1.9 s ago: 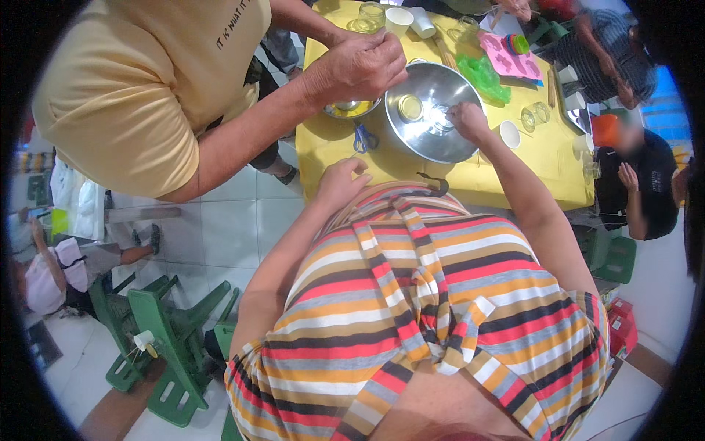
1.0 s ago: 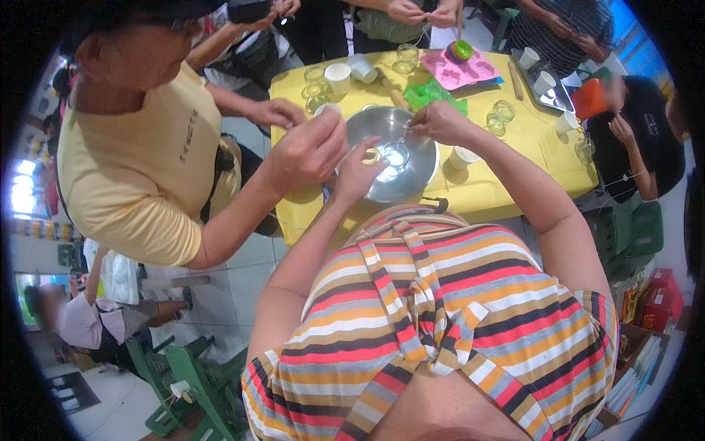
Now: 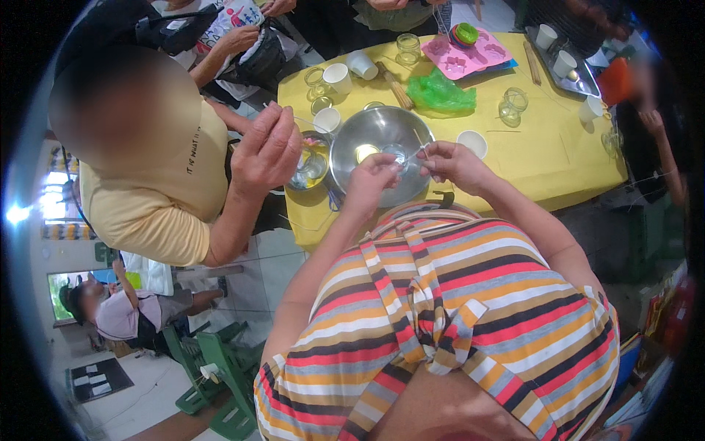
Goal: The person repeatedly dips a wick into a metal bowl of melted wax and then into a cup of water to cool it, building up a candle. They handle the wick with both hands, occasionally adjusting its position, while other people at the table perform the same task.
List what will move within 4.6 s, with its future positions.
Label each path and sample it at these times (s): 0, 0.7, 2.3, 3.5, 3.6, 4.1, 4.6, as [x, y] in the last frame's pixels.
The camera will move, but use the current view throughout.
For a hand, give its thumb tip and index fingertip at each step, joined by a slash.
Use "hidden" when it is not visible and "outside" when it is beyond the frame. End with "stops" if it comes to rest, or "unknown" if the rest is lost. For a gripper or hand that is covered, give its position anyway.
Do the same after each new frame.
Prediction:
white candle wick tied to a small stick: [412, 158] [406, 167] [382, 181] [394, 186] stops
left hand: [395, 167]/[394, 159] [406, 169]/[409, 161] [362, 187]/[363, 179] [386, 199]/[378, 185] [384, 199]/[377, 188] [379, 203]/[375, 192] [370, 202]/[371, 190]
right hand: [426, 162]/[421, 158] [417, 149]/[403, 159] [387, 179]/[385, 178] [384, 190]/[385, 193] [385, 191]/[385, 193] [385, 193]/[384, 197] [391, 187]/[392, 193]

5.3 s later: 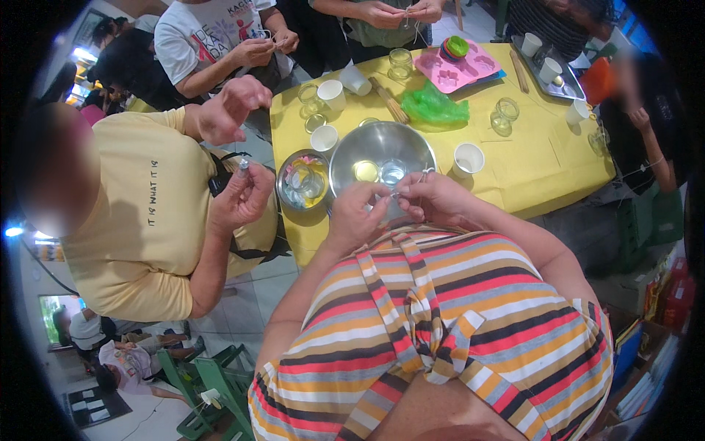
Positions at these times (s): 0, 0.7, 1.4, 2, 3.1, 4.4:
white candle wick tied to a small stick: [401, 191] [403, 191] [420, 177] [423, 186] [399, 187] [396, 187]
left hand: [384, 199]/[385, 191] [384, 199]/[385, 196] [390, 192]/[401, 178] [402, 193]/[405, 183] [389, 206]/[383, 192] [386, 198]/[382, 189]
right hand: [402, 189]/[399, 191] [397, 197]/[394, 194] [419, 178]/[413, 176] [421, 187]/[417, 187] [392, 192]/[395, 191] [396, 189]/[392, 187]

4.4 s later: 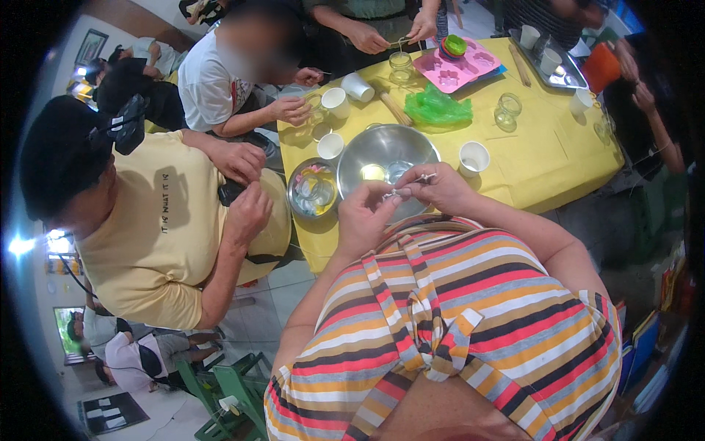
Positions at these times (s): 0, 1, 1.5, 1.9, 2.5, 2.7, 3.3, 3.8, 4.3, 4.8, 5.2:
white candle wick tied to a small stick: [403, 189] [411, 184] [410, 184] [410, 186] [412, 184] [407, 182] [411, 187] [411, 186] [411, 189] [410, 188] [418, 187]
left hand: [395, 201]/[390, 192] [402, 201]/[397, 188] [400, 201]/[393, 188] [398, 200]/[393, 187] [398, 196]/[393, 187] [395, 192]/[391, 183] [398, 198]/[394, 188] [398, 199]/[394, 189] [400, 198]/[396, 188] [399, 196]/[395, 186] [409, 200]/[403, 187]

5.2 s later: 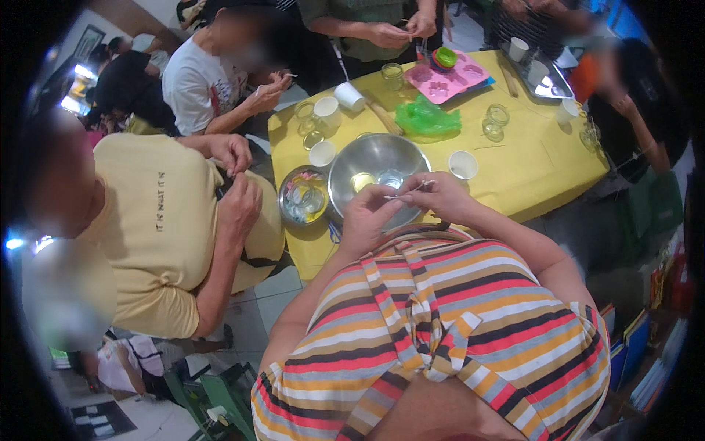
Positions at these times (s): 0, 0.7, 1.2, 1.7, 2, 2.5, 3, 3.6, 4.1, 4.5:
left hand: [398, 204]/[393, 192] [391, 201]/[392, 192] [384, 202]/[384, 194] [384, 206]/[383, 200] [384, 201]/[382, 198] [384, 201]/[382, 197] [386, 198]/[383, 194] [389, 200]/[386, 194] [390, 204]/[385, 195] [393, 207]/[387, 197]

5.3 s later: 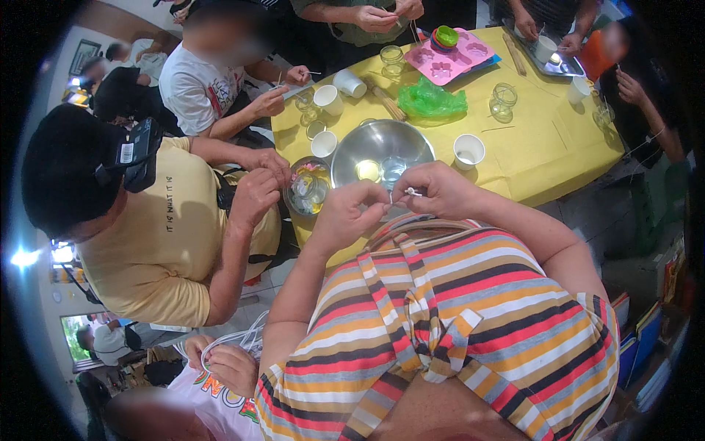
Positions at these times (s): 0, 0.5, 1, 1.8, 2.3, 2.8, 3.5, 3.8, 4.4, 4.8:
white candle wick tied to a small stick: [401, 195] [404, 183] [404, 178] [406, 190] [408, 182] [427, 181] [453, 176] [443, 169] [439, 163] [440, 163]
left hand: [383, 207]/[383, 203] [387, 204]/[388, 195] [386, 195]/[387, 188] [388, 193]/[385, 184] [393, 191]/[391, 181] [413, 192]/[411, 182] [445, 187]/[442, 181] [435, 182]/[430, 175] [432, 179]/[427, 171] [436, 183]/[431, 175]
right hand: [403, 202]/[397, 196] [408, 195]/[400, 192] [406, 186]/[399, 184] [414, 194]/[404, 186] [411, 187]/[407, 181] [432, 189]/[427, 186] [457, 184]/[452, 182] [450, 178]/[445, 176] [445, 170]/[440, 168] [447, 175]/[442, 171]

